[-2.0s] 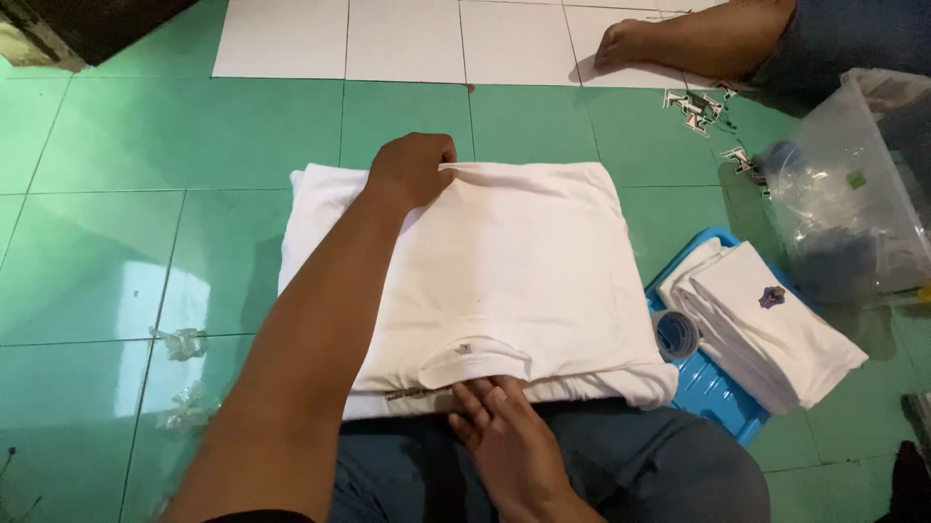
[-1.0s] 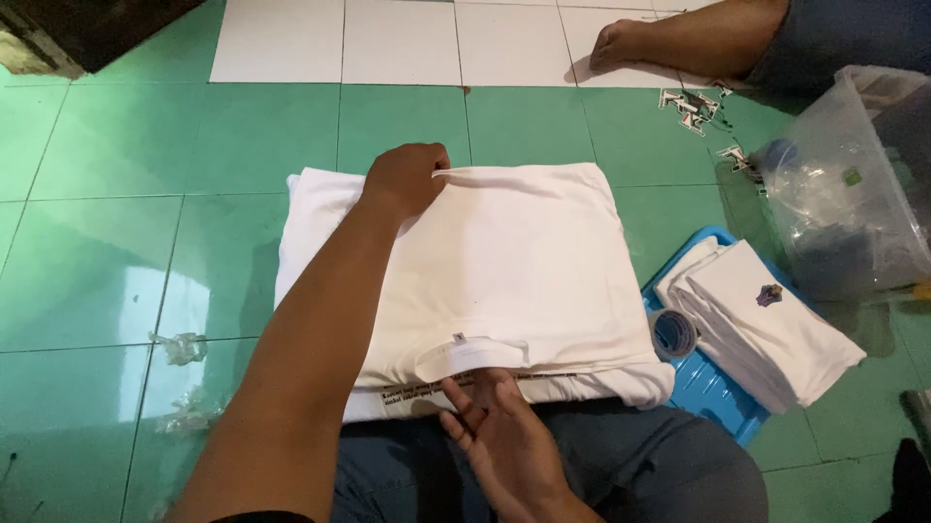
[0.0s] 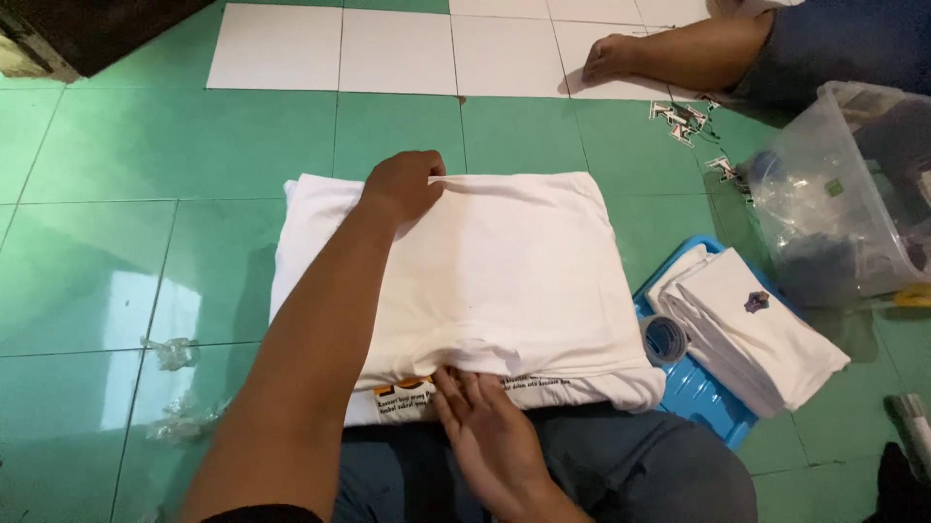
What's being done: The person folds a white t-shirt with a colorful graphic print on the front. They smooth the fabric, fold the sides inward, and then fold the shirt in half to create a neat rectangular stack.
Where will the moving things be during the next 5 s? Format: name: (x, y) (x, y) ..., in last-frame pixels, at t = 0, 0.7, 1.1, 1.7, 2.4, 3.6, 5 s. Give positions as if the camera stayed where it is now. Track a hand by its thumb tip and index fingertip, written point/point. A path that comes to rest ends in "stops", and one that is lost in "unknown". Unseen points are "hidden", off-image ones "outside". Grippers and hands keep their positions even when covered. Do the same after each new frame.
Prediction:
white t-shirt with small chest emblem: (465, 276) (467, 272) (467, 275) (466, 270) (464, 270) (463, 271) (466, 196)
left hand: (428, 184)/(436, 186) (433, 180)/(438, 182) (437, 183)/(439, 184) (441, 180)/(437, 172) (439, 180)/(433, 182) (433, 180)/(432, 184) outside
right hand: (487, 376)/(461, 357) (486, 368)/(466, 355) (488, 370)/(474, 362) (480, 367)/(459, 338) (482, 347)/(461, 331) (482, 343)/(461, 324) (639, 273)/(647, 219)

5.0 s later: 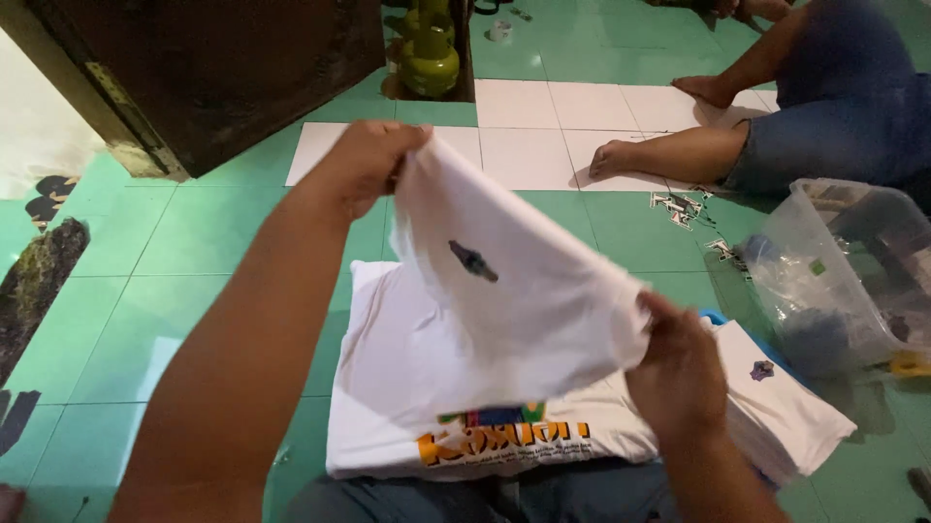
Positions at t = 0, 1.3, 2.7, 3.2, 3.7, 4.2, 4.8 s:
white t-shirt with small chest emblem: (502, 283) (495, 364) (500, 378) (500, 385) (497, 403) (503, 392) (494, 401)
left hand: (430, 131)/(430, 147) (375, 451)/(376, 459) (477, 275)/(441, 265) (471, 298)/(466, 288) (476, 372)/(477, 363) (467, 307)/(456, 302) (391, 387)/(379, 370)
right hand: (639, 344)/(641, 301) (629, 419)/(612, 436) (524, 269)/(542, 257) (546, 275)/(549, 270) (554, 346)/(549, 337) (534, 283)/(538, 280) (598, 386)/(600, 387)

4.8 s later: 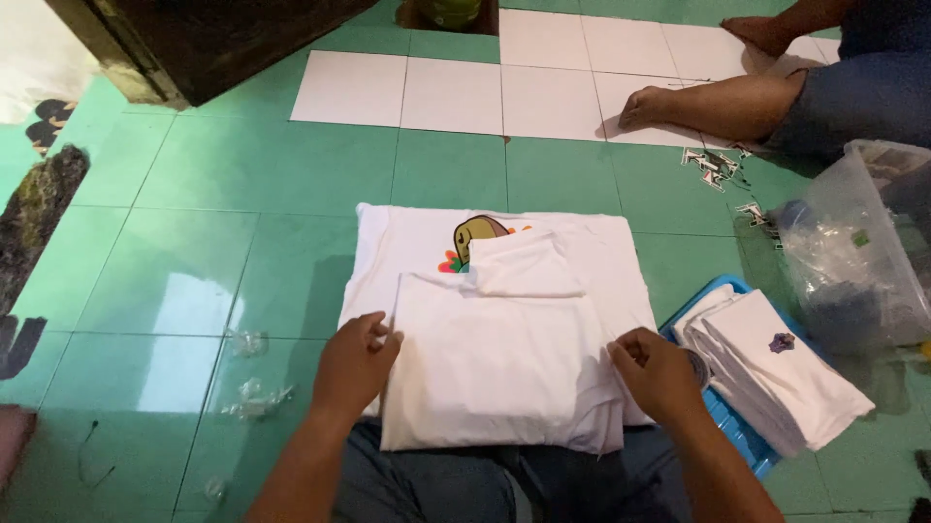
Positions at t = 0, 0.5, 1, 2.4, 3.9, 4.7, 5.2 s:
white t-shirt with small chest emblem: (502, 356) (493, 356) (496, 352) (491, 356) (509, 364) (510, 368) (511, 374)
left hand: (396, 335)/(384, 317) (433, 345)/(440, 339) (399, 349)/(407, 335) (434, 330)/(403, 309) (397, 376)/(400, 382) (398, 413)/(379, 432) (404, 425)/(409, 427)
right hand: (613, 348)/(614, 348) (537, 337)/(533, 318) (436, 306)/(432, 308) (501, 303)/(496, 291) (609, 363)/(600, 366) (620, 384)/(613, 388) (617, 391)/(624, 400)

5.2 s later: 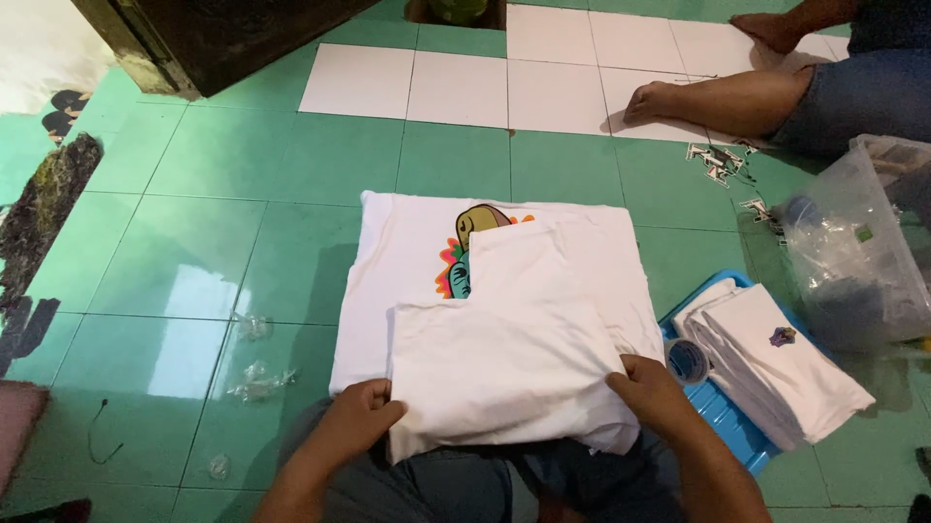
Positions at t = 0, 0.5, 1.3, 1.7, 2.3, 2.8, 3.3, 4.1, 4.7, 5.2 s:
white t-shirt with small chest emblem: (509, 360) (507, 359) (507, 357) (507, 358) (506, 347) (506, 345) (505, 334) stops
left hand: (403, 407)/(408, 410) (412, 316)/(399, 305) (407, 315)/(392, 309) (417, 313)/(397, 308) (417, 297)/(405, 301) (416, 307)/(410, 307) (409, 295)/(409, 302) (403, 376)/(387, 355) (375, 397)/(378, 390) (383, 402)/(379, 410)
right hand: (614, 380)/(621, 389) (583, 297)/(590, 294) (584, 297)/(594, 296) (575, 324)/(594, 315) (573, 307)/(576, 307) (553, 231)/(558, 232) (553, 206)/(557, 201) (620, 346)/(623, 352) (624, 378)/(623, 387) (628, 398)/(625, 384)

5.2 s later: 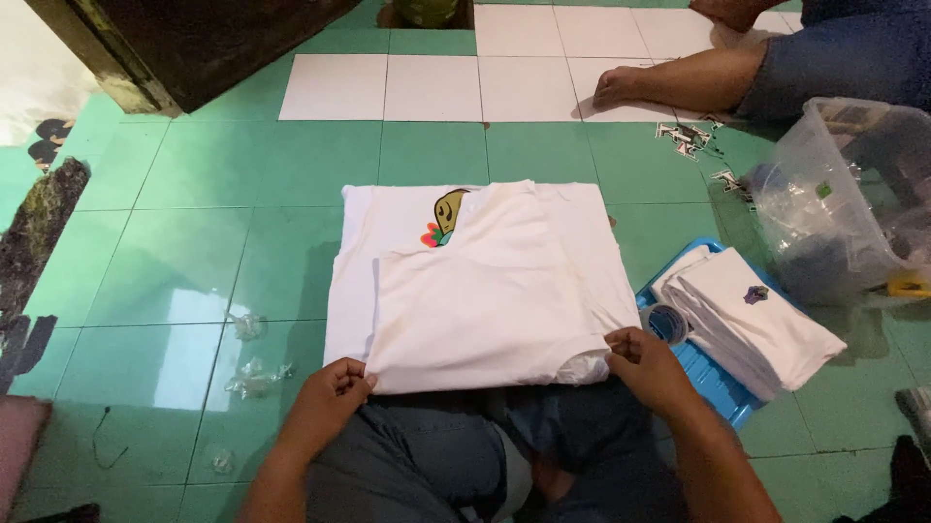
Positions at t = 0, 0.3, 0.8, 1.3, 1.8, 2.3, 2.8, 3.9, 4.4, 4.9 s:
white t-shirt with small chest emblem: (492, 301) (484, 301) (480, 305) (482, 311) (473, 287) (473, 268) (459, 292) (490, 270) (493, 265) (480, 281)
left hand: (374, 377)/(371, 385) (376, 372)/(370, 388) (369, 337)/(356, 337) (407, 269)/(392, 265) (396, 231)/(394, 220) (399, 224)/(402, 215) (394, 238)/(402, 226) (499, 183)/(502, 169) (483, 180)/(484, 172) (467, 250)/(480, 231)
right hand: (609, 357)/(605, 345) (530, 333)/(531, 300) (523, 300)/(528, 277) (514, 222)/(537, 218) (521, 183)/(532, 180) (524, 167)/(527, 160) (538, 303)/(519, 292) (522, 159)/(511, 141) (532, 169)/(522, 152) (548, 233)/(533, 229)

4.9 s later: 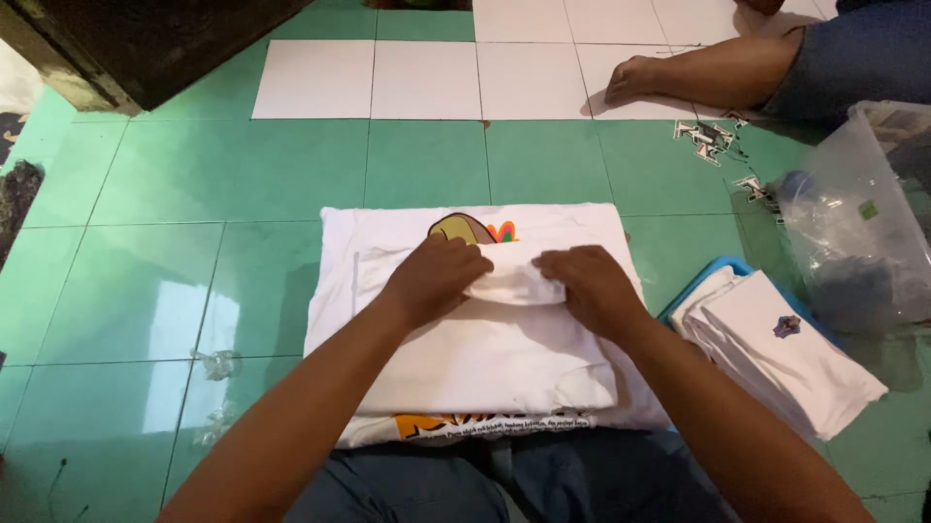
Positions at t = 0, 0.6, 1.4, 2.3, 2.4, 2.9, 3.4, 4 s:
white t-shirt with small chest emblem: (480, 331) (473, 336) (468, 335) (470, 335) (468, 336) (496, 324) (482, 337) (481, 309)
left hand: (465, 291)/(481, 272) (486, 274)/(490, 246) (577, 429)/(576, 369) (549, 405)/(557, 371) (541, 397)/(546, 361) (390, 369)/(381, 317) (414, 250)/(406, 250) (414, 228)/(395, 208)
right hand: (560, 276)/(542, 271) (514, 283)/(497, 260) (540, 265)/(558, 266) (560, 271)/(540, 263) (562, 269)/(543, 262) (644, 272)/(655, 260) (552, 234)/(557, 244) (549, 215)/(547, 216)

